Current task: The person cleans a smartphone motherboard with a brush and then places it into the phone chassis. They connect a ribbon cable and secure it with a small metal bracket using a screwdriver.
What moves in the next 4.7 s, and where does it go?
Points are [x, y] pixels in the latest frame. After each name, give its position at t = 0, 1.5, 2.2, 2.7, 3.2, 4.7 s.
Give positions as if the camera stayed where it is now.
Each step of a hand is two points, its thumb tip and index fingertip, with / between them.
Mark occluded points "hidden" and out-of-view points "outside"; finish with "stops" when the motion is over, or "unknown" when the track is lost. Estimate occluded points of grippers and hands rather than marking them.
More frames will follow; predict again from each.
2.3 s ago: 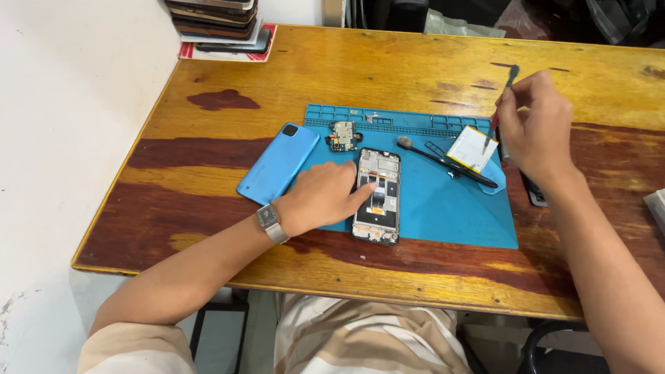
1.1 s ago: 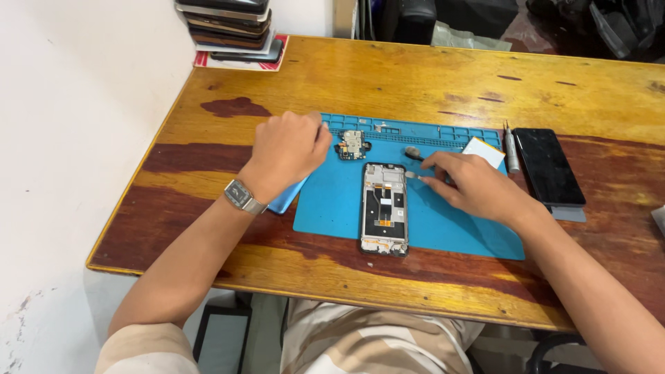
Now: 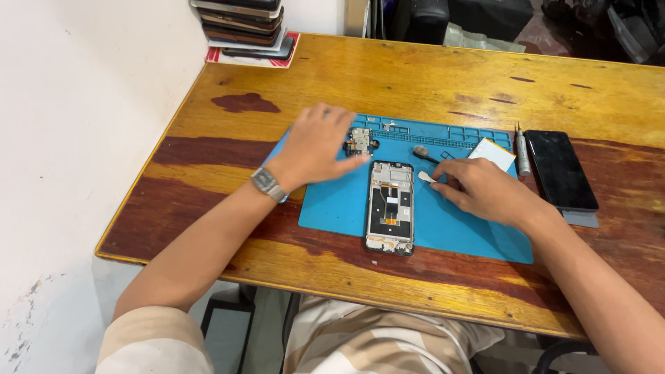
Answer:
smartphone motherboard: [359, 141] [385, 141] [391, 153] [397, 155] [372, 126] [382, 130]
black cleaning brush: [433, 160] [430, 177] [446, 156] [447, 144] [457, 139] [474, 125]
red-handled metal pry tool: [433, 182] [461, 196] stops
left hand: [363, 160]/[349, 116] [355, 120]/[405, 120] [376, 132]/[398, 157] [395, 157]/[411, 150] [370, 126]/[385, 126] [387, 149]/[365, 102]
right hand: [436, 188]/[435, 179] [437, 180]/[439, 176] [450, 159]/[454, 167] [449, 154]/[455, 159] [457, 145]/[466, 155] [470, 133]/[474, 129]

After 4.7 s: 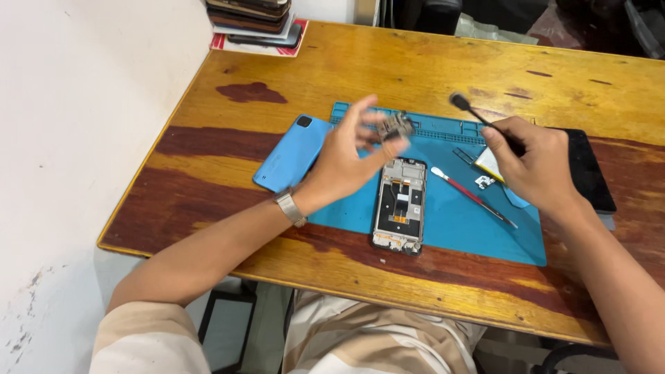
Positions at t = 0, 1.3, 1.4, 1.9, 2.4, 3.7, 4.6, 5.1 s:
smartphone motherboard: [395, 128] [432, 181] [430, 177] [429, 175] [423, 159] [408, 121] [411, 130] [413, 133]
black cleaning brush: [488, 125] [463, 142] [462, 141] [466, 145] [443, 163] [447, 160] [469, 142] [446, 160]
left hand: [399, 147]/[376, 99] [423, 196]/[429, 188] [424, 192]/[427, 185] [422, 191]/[424, 183] [417, 174]/[415, 169] [392, 135]/[402, 147] [399, 148]/[408, 145] [401, 148]/[410, 145]
right hand: [484, 132]/[489, 128] [458, 158]/[447, 169] [459, 158]/[449, 167] [450, 171]/[451, 174] [448, 171]/[450, 184] [448, 166]/[453, 168] [466, 140]/[476, 162] [442, 164]/[455, 178]

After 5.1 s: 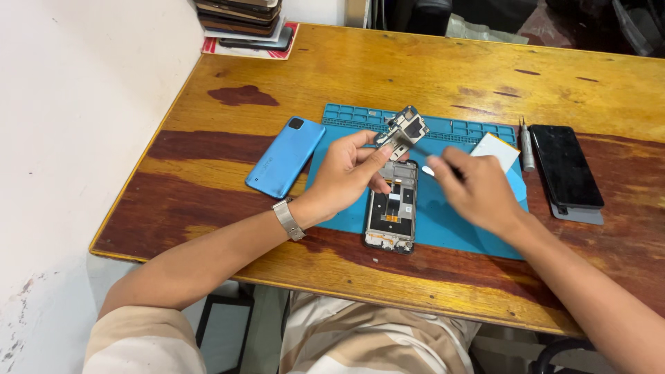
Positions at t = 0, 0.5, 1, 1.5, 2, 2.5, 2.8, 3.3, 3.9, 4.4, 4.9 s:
smartphone motherboard: [402, 132] [403, 134] [404, 138] [407, 142] [410, 147] [408, 143] [407, 143] [406, 138] [399, 130] [396, 130] [402, 134]
black cleaning brush: [436, 158] [445, 144] [448, 148] [439, 158] [432, 166] [434, 164] [441, 159] [431, 173] [446, 149] [456, 147] [436, 160]
left hand: [390, 147]/[399, 144] [390, 150]/[399, 145] [391, 152]/[400, 147] [394, 156]/[399, 139] [395, 163]/[403, 154] [393, 157]/[400, 145] [392, 154]/[398, 141] [391, 151]/[401, 142] [383, 146]/[396, 144] stops
right hand: [432, 162]/[445, 175] [442, 150]/[458, 161] [442, 151]/[457, 168] [434, 163]/[448, 176] [427, 172]/[445, 186] [428, 167]/[447, 184] [435, 164]/[453, 184] [424, 173]/[447, 194] [443, 155]/[464, 179] [449, 152]/[473, 170] [435, 170]/[453, 182]

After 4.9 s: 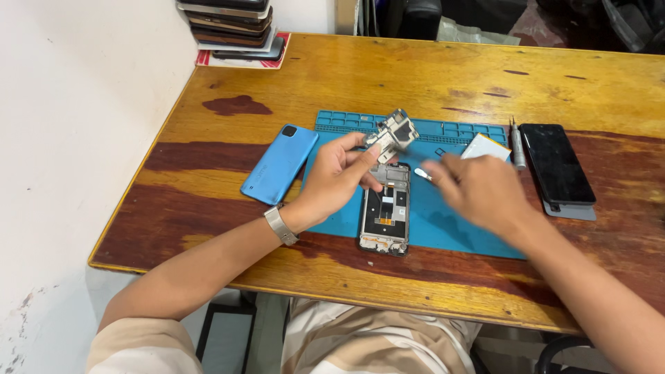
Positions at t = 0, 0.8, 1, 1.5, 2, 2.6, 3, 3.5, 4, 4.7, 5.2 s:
smartphone motherboard: [392, 135] [393, 145] [394, 144] [395, 144] [396, 145] [399, 148] [401, 152] [399, 154] stops
black cleaning brush: [428, 160] [445, 146] [423, 169] [437, 154] [445, 148] [426, 169] [428, 168] [440, 164] [440, 161] [416, 176] [414, 178]
left hand: [378, 149]/[389, 146] [382, 153]/[394, 149] [380, 151]/[392, 151] [384, 159]/[392, 151] [384, 164]/[393, 148] [385, 166]/[393, 153] [386, 167]/[392, 162] [385, 169]/[391, 159] [384, 170]/[390, 153] [387, 177]/[394, 166] [384, 173]/[390, 165]
right hand: [426, 169]/[446, 180] [438, 153]/[459, 173] [416, 172]/[437, 191] [431, 158]/[449, 175] [437, 153]/[456, 179] [422, 174]/[443, 189] [423, 173]/[443, 191] [427, 166]/[444, 181] [428, 166]/[447, 187] [410, 180]/[432, 198] [407, 179]/[429, 198]

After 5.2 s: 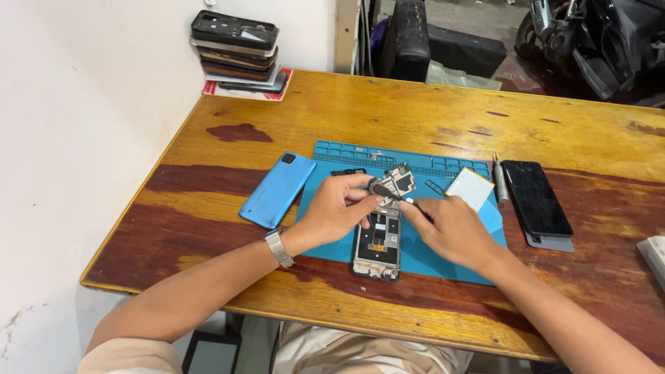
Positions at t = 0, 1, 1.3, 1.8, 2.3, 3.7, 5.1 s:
smartphone motherboard: [392, 184] [385, 168] [393, 184] [384, 157] [408, 194] [381, 169] [383, 176]
black cleaning brush: [409, 205] [430, 194] [428, 193] [462, 185] [456, 206] [423, 192] [427, 193]
left hand: [381, 199]/[388, 191] [373, 182]/[384, 176] [382, 196]/[393, 187] [369, 177]/[381, 167] [393, 209]/[402, 197] [380, 187]/[382, 171] [382, 188]/[386, 180]
right hand: [403, 205]/[423, 224] [421, 198]/[436, 210] [420, 197]/[442, 213] [445, 184]/[455, 201] [426, 207]/[432, 195] [423, 193]/[430, 209] [423, 194]/[438, 211]

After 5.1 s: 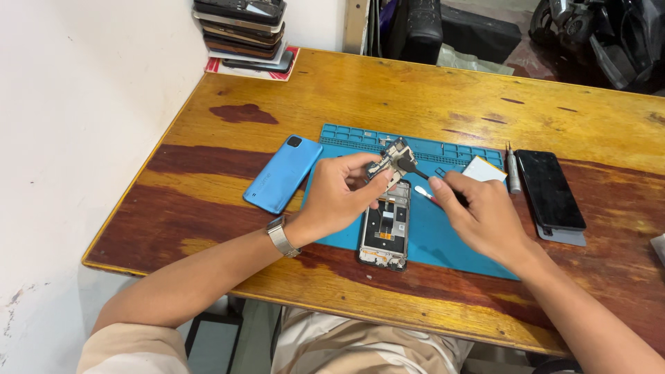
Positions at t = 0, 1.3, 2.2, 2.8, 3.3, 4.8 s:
black cleaning brush: [435, 183] [457, 172] [436, 184] [431, 188] [439, 185] [434, 189]
left hand: [391, 176]/[395, 168] [395, 186]/[400, 182] [394, 181]/[393, 171] [396, 187]/[392, 181] [389, 174]/[389, 169] [396, 186]/[391, 176]
right hand: [432, 183]/[446, 201] [453, 169]/[464, 184] [430, 187]/[443, 200] [426, 193]/[443, 204] [431, 187]/[445, 198] [428, 192]/[445, 206]

